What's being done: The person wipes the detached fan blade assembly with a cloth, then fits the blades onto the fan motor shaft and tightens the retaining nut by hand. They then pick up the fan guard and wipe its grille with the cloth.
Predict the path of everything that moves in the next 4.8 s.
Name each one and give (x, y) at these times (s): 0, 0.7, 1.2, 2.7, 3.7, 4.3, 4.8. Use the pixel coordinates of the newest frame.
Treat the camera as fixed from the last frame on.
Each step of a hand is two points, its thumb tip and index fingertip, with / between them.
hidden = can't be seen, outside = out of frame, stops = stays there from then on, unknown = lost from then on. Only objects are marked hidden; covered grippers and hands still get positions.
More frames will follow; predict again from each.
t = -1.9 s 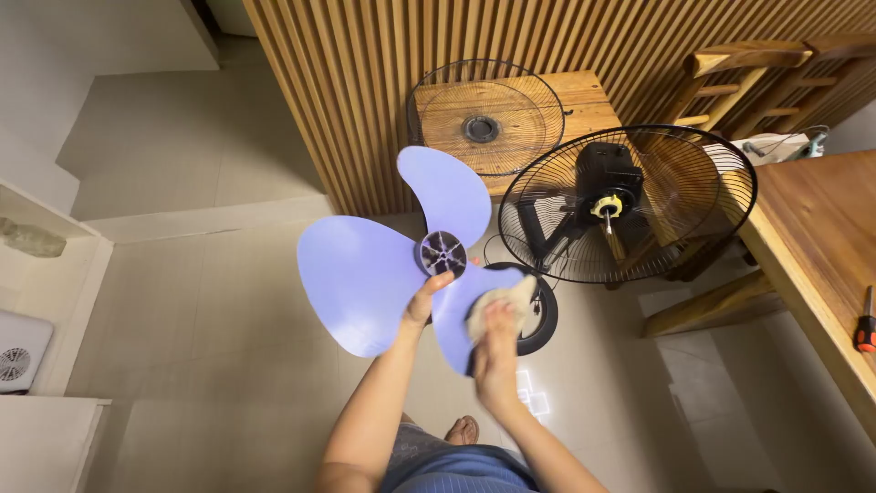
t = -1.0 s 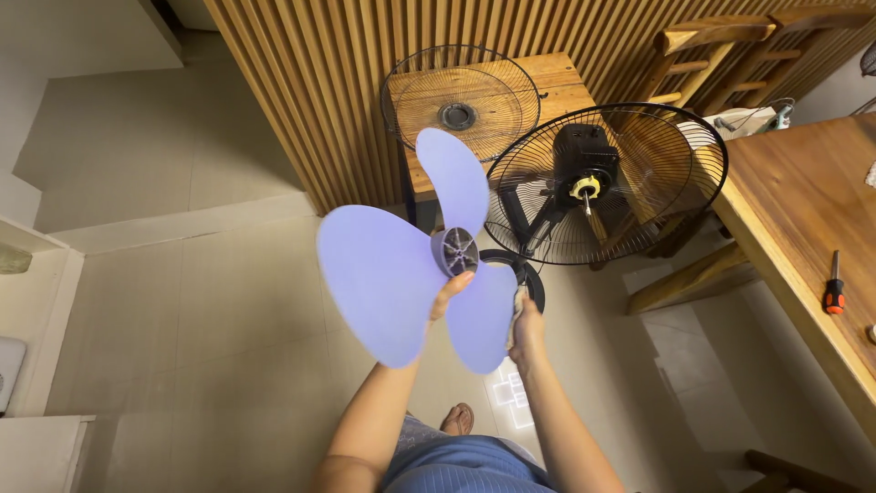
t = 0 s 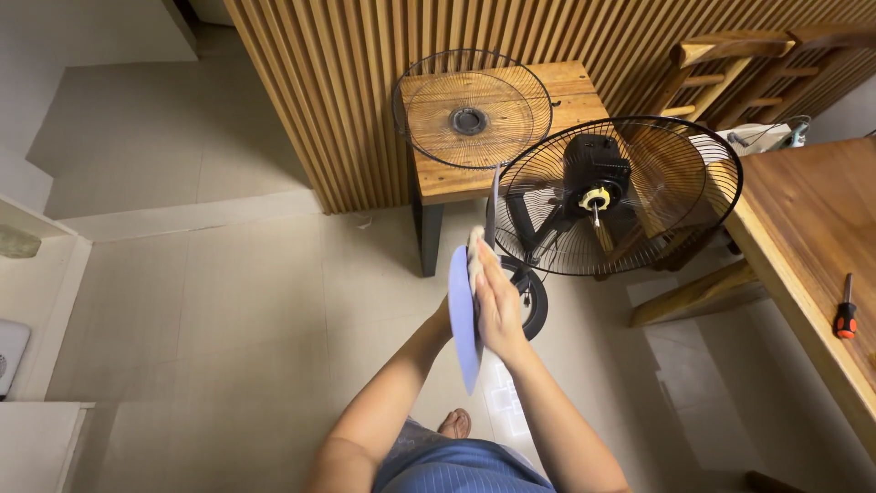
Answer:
lavender three-blade fan propeller: (468, 281) (465, 278) (464, 286) (468, 316) (474, 303) (468, 334) (457, 352)
beige cleaning cloth: (476, 257) (495, 247) (486, 272) (536, 280) (512, 313) (525, 300) (548, 281)
left hand: (486, 263)/(489, 239) (480, 304)/(469, 250) (490, 302)/(474, 248) (454, 355)/(490, 295) (457, 308)/(440, 235) (455, 364)/(488, 313) (443, 384)/(473, 320)
right hand: (481, 278)/(479, 243) (500, 282)/(494, 252) (488, 316)/(476, 283) (508, 238)/(525, 243) (543, 272)/(525, 272) (507, 241)/(522, 259) (562, 229)/(547, 247)

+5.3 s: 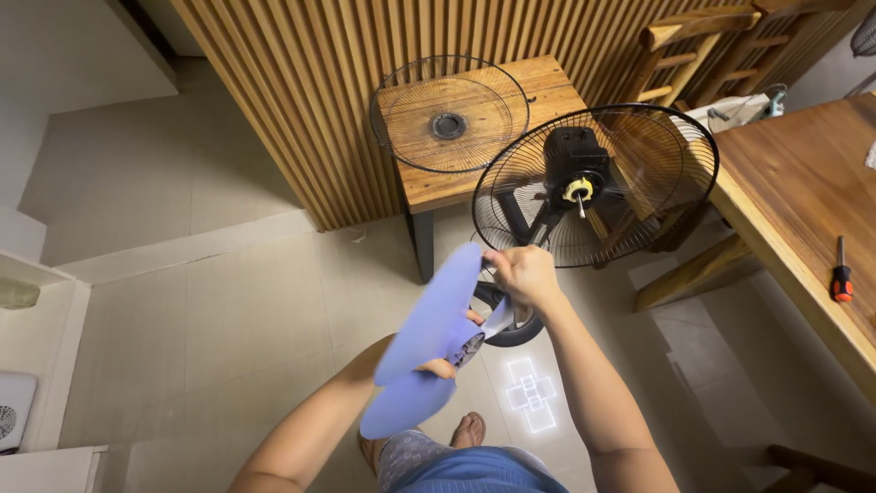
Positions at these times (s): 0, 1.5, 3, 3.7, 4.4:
lavender three-blade fan propeller: (461, 344) (470, 325) (477, 291) (478, 281) (491, 280)
beige cleaning cloth: (520, 304) (549, 239) (497, 299) (496, 302) (510, 304)
left hand: (446, 376)/(474, 322) (457, 356)/(482, 300) (467, 320)/(492, 267) (468, 305)/(491, 272) (482, 302)/(503, 267)
right hand: (484, 253)/(499, 270) (489, 259)/(504, 264) (504, 315)/(491, 290) (503, 318)/(490, 283) (517, 303)/(514, 290)

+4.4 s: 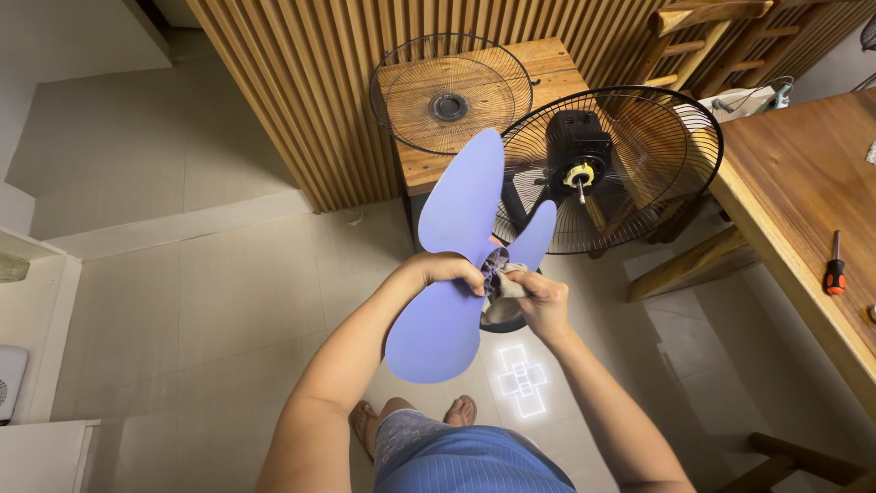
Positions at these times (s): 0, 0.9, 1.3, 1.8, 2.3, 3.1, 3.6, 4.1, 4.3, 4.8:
lavender three-blade fan propeller: (489, 264) (483, 261) (483, 263) (485, 264) (489, 268) (475, 258) (482, 257) (480, 270) (487, 274) (488, 286)
beige cleaning cloth: (506, 289) (491, 309) (496, 314) (500, 310) (498, 318) (513, 291) (504, 293) (506, 275) (514, 281) (508, 306)
left hand: (479, 285)/(501, 252) (473, 293)/(489, 253) (477, 290)/(488, 250) (479, 292)/(493, 249) (482, 296)/(499, 268) (469, 284)/(481, 240) (480, 288)/(489, 238) (477, 301)/(493, 254) (485, 303)/(502, 256) (480, 309)/(506, 280)
right hand: (514, 288)/(511, 275) (489, 303)/(485, 292) (488, 296)/(484, 292) (501, 308)/(497, 296) (500, 316)/(498, 309) (529, 292)/(540, 270) (505, 297)/(514, 288) (505, 287)/(498, 261) (519, 288)/(514, 264) (503, 296)/(498, 286)

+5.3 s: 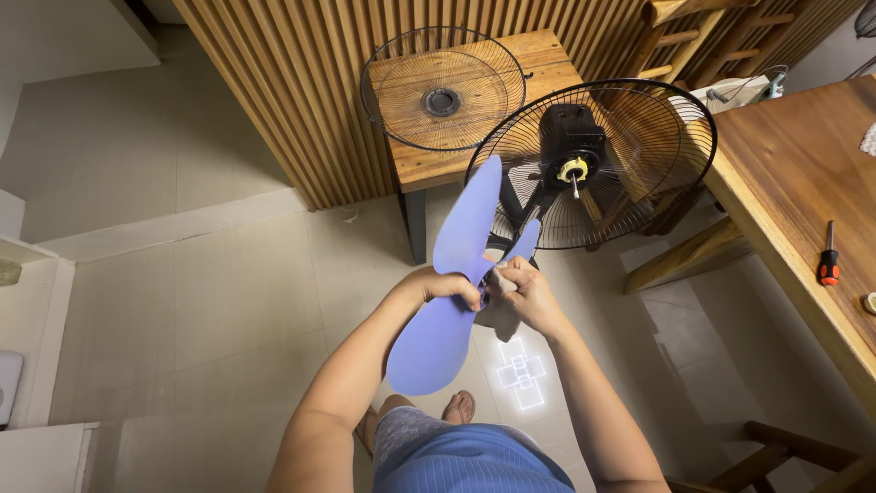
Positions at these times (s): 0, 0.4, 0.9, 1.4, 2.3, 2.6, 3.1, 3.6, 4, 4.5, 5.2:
lavender three-blade fan propeller: (480, 281) (478, 284) (477, 292) (483, 279) (449, 273) (440, 281) (449, 279) (450, 277) (450, 290) (454, 295) (460, 290)
beige cleaning cloth: (500, 301) (501, 281) (495, 304) (508, 289) (490, 292) (482, 265) (487, 273) (517, 283) (479, 303) (477, 296) (493, 288)
left hand: (475, 303)/(493, 279) (472, 300)/(477, 300) (474, 309)/(483, 306) (481, 291)/(483, 292) (441, 287)/(444, 290) (438, 300)/(452, 290) (443, 306)/(458, 274) (442, 302)/(462, 256) (446, 316)/(468, 292) (445, 306)/(457, 303) (448, 305)/(464, 294)
right hand: (493, 290)/(489, 283) (505, 297)/(496, 278) (500, 314)/(490, 290) (504, 284)/(490, 268) (508, 299)/(500, 257) (497, 292)/(518, 273) (488, 278)/(496, 264) (527, 267)/(528, 267) (480, 311)/(470, 290) (479, 308)/(469, 289) (486, 299)/(486, 279)

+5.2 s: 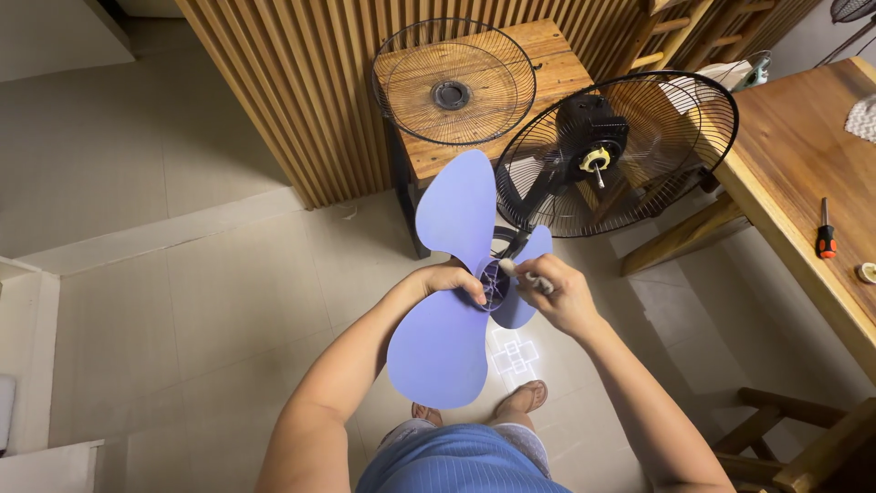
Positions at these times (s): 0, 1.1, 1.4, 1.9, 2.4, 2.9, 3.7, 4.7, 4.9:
lavender three-blade fan propeller: (489, 282) (477, 267) (479, 267) (486, 269) (478, 271) (477, 271) (488, 270) (484, 280) (487, 285)
beige cleaning cloth: (527, 278) (537, 275) (502, 291) (498, 303) (515, 317) (499, 310) (498, 308) (499, 312) (496, 306)
left hand: (479, 297)/(492, 285) (470, 289)/(486, 254) (474, 301)/(486, 243) (480, 299)/(496, 246) (485, 300)/(478, 244) (485, 301)/(471, 243) (481, 301)/(502, 256) (472, 308)/(492, 262) (471, 306)/(496, 275)
right hand: (520, 289)/(520, 269) (526, 273)/(532, 259) (507, 300)/(501, 275) (492, 316)/(484, 295) (527, 295)/(504, 280) (496, 312)/(491, 288) (498, 310)/(490, 300) (493, 320)/(488, 295) (504, 312)/(491, 296)

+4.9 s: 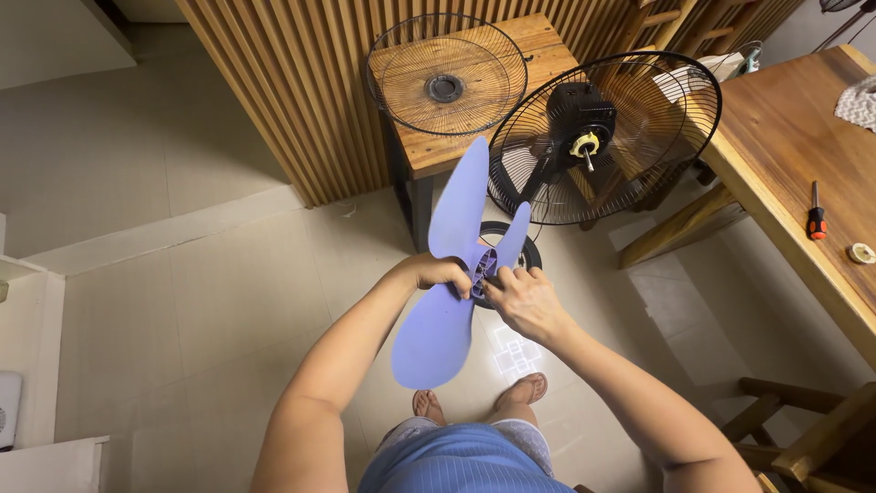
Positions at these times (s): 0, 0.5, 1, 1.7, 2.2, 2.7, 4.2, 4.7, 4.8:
lavender three-blade fan propeller: (480, 270) (488, 260) (476, 261) (474, 267) (468, 258) (468, 256) (461, 251) (473, 261) (473, 257)
beige cleaning cloth: (490, 290) (501, 318) (519, 281) (508, 292) (502, 293) (489, 308) (503, 260) (515, 254) (503, 251)
left hand: (465, 291)/(490, 261) (479, 291)/(497, 240) (464, 288)/(481, 239) (465, 294)/(481, 245) (464, 283)/(470, 226) (488, 272)/(477, 231) (468, 278)/(462, 225) (477, 292)/(470, 237) (479, 289)/(471, 231)
right hand: (498, 297)/(485, 281) (495, 290)/(483, 282) (518, 269)/(517, 258) (514, 268)/(504, 261) (506, 273)/(498, 265) (491, 278)/(475, 269) (526, 268)/(512, 243) (504, 271)/(531, 242) (490, 283)/(516, 247)

